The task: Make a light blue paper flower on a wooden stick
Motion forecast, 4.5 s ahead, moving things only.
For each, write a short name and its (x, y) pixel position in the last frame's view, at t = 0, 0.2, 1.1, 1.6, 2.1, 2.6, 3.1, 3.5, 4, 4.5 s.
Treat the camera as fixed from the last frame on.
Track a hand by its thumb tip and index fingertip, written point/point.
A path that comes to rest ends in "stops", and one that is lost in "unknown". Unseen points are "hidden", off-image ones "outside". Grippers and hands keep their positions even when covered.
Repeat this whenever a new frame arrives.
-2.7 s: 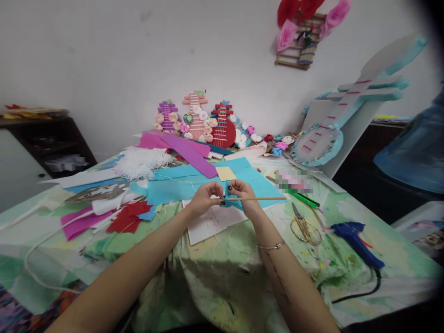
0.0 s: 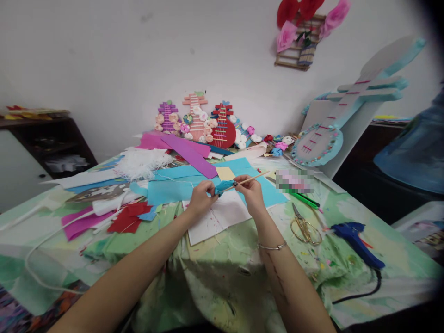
thin wooden stick: (243, 181) (244, 181) (240, 184) (240, 183) (239, 184) (239, 185) (237, 185) (236, 187) (248, 179) (247, 182)
light blue paper flower: (223, 187) (223, 187) (225, 189) (224, 192) (226, 193) (225, 194) (224, 197) (224, 201) (218, 211) (218, 209)
left hand: (215, 195)/(211, 196) (215, 195)/(211, 196) (220, 189)/(217, 189) (221, 190)/(225, 187) (222, 191)/(224, 191) (221, 191)/(223, 192) (220, 189)/(225, 189) (221, 194)/(223, 194) (224, 194)/(222, 191) (218, 198)/(224, 189)
right hand: (234, 184)/(236, 181) (233, 184)/(236, 181) (240, 181)/(242, 180) (239, 181)/(242, 180) (239, 181)/(242, 181) (240, 180)/(243, 181) (238, 181)/(241, 182) (236, 182)/(240, 183) (258, 173)/(259, 180) (247, 183)/(249, 164)

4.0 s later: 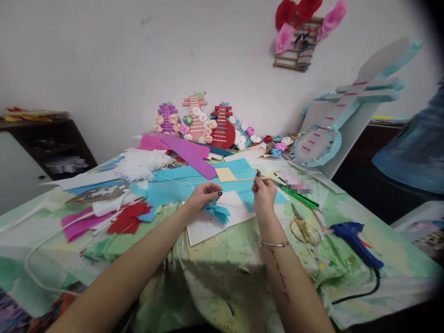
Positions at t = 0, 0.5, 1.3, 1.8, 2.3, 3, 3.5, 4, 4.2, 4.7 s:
thin wooden stick: (247, 179) (246, 182) (225, 182) stops
left hand: (223, 194)/(221, 191) (218, 199)/(223, 190) (220, 194)/(216, 186) (219, 192)/(215, 186) (219, 190)/(213, 185) (219, 190)/(213, 185) (219, 190)/(213, 185) (219, 190)/(214, 185) (220, 191)/(215, 186) (220, 191)/(219, 188)
right hand: (257, 173)/(258, 180) (246, 183)/(248, 164) (223, 196)/(224, 196) (221, 197)/(224, 196) (220, 196)/(221, 196) (219, 195)/(220, 195) (220, 196)/(221, 196) (221, 195)/(220, 195) (221, 195)/(220, 196) (221, 196)/(222, 198)

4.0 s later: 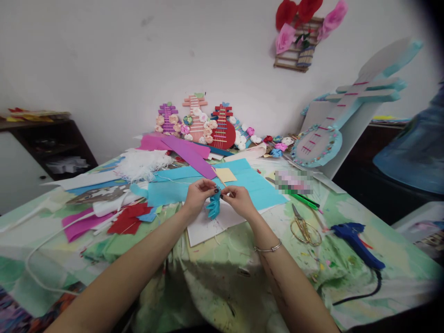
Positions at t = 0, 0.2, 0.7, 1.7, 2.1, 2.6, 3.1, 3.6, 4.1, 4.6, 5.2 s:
light blue paper flower: (214, 204) (214, 205) (214, 206) (218, 204) (221, 204) (224, 199) (223, 201) (225, 202) (225, 200) stops
left hand: (219, 191)/(214, 186) (220, 191)/(215, 186) (220, 191)/(219, 189) (217, 191)/(216, 188) (215, 192)/(216, 189) (220, 192)/(221, 190) (220, 191)/(219, 195) (221, 197)/(222, 196) (219, 197)/(218, 195) (219, 198)/(216, 195) (221, 195)/(214, 189)
right hand: (221, 196)/(220, 195) (221, 196)/(220, 196) (222, 197)/(222, 198) (223, 197)/(220, 195) (221, 198)/(219, 198) (223, 195)/(226, 193) (223, 197)/(224, 195) (225, 198)/(227, 195) (225, 198)/(229, 195) (226, 198)/(226, 195) (227, 193)/(230, 192)

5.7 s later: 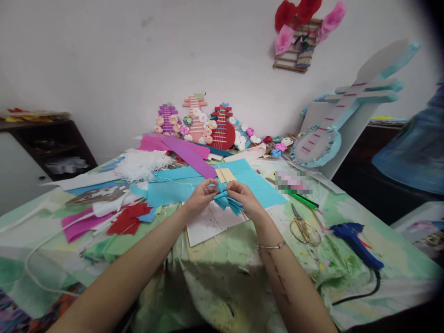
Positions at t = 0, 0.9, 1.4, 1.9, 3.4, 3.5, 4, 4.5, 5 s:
thin wooden stick: (225, 181) (226, 185) (226, 184) (226, 183) (234, 192) stops
light blue paper flower: (225, 198) (227, 202) (227, 202) (224, 199) (219, 205) (219, 205) (219, 203) stops
left hand: (221, 193)/(218, 186) (225, 198)/(219, 197) (224, 196)/(218, 195) (222, 193)/(214, 194) (218, 185)/(221, 190) (218, 187)/(220, 190) (221, 190)/(221, 189) (221, 190)/(221, 187) (219, 188)/(218, 186)

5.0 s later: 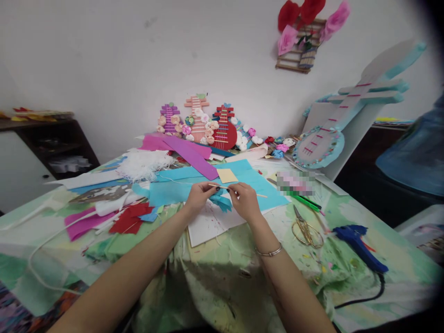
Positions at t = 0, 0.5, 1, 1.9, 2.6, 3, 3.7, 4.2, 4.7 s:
right hand: (230, 190)/(227, 190) (227, 190)/(231, 197) (227, 191)/(232, 200) (229, 189)/(233, 198) (225, 190)/(232, 201) (226, 191)/(232, 200) (226, 192)/(232, 196) stops

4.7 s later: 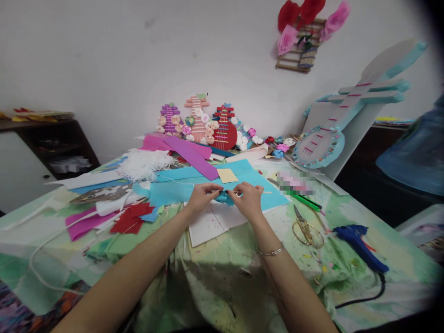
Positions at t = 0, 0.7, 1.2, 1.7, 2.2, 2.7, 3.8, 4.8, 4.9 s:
thin wooden stick: (240, 191) (242, 192) (237, 179) (239, 176) (239, 180) (237, 179) (238, 187) stops
left hand: (223, 192)/(223, 189) (221, 199)/(221, 198) (219, 194)/(217, 191) (220, 195)/(218, 190) (221, 196)/(218, 193) (218, 200)/(216, 194) (221, 199)/(218, 196) (224, 199)/(222, 198) (225, 199)/(222, 199)
right hand: (230, 189)/(234, 196) (226, 194)/(231, 196) (229, 190)/(228, 191) (224, 196)/(224, 197) (226, 198)/(223, 198) (227, 198)/(224, 199) (229, 188)/(229, 190) (230, 185)/(234, 192) (229, 186)/(233, 191)

